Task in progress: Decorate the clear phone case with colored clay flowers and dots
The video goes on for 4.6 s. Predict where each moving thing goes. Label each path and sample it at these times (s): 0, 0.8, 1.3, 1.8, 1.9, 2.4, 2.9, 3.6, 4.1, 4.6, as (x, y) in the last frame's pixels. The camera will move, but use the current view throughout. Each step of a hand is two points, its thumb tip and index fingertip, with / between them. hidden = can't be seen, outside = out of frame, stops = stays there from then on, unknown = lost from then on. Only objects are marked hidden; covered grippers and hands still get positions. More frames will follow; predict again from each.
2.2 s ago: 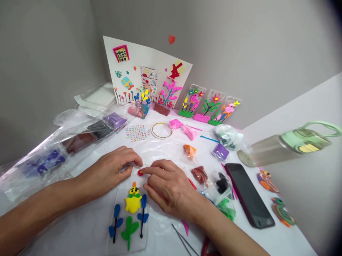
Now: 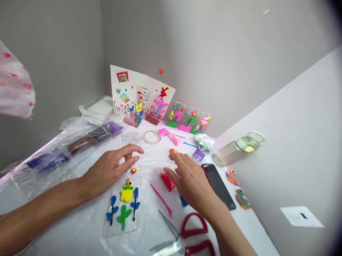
small plastic bag of red clay: (168, 181) (167, 206) (174, 216) (167, 206) (168, 205) (168, 213) (151, 222) (168, 196) hidden hidden
small piece of red clay: hidden hidden hidden hidden hidden hidden hidden hidden (164, 239) (169, 225)
left hand: (138, 156)/(142, 155) (155, 206)/(157, 200) (157, 209)/(159, 211) (154, 203)/(152, 205) (155, 202)/(150, 204) (157, 220)/(157, 222) (138, 244)/outside (154, 238)/(153, 231) (166, 241)/(156, 240) (171, 237)/(163, 219)
right hand: (168, 167)/(168, 162) (168, 209)/(169, 209) (169, 220)/(173, 218) (162, 215)/(166, 208) (162, 216)/(166, 209) (158, 219)/(162, 214) (152, 222)/(154, 213) (169, 193)/(167, 183) (159, 248)/(159, 230) (170, 227)/(163, 235)

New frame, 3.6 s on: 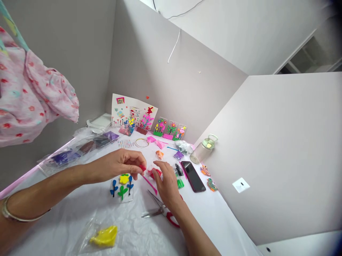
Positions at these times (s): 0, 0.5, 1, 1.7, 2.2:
small piece of red clay: hidden (149, 178) (151, 171) stops
left hand: (144, 170)/(143, 172) (150, 176)/(145, 184) (152, 171)/(149, 172) (149, 162)/(146, 177) (150, 165)/(147, 174)
right hand: (154, 170)/(152, 164) (147, 180)/(146, 172) (152, 175)/(148, 173) (158, 174)/(153, 169) (156, 171)/(152, 173)

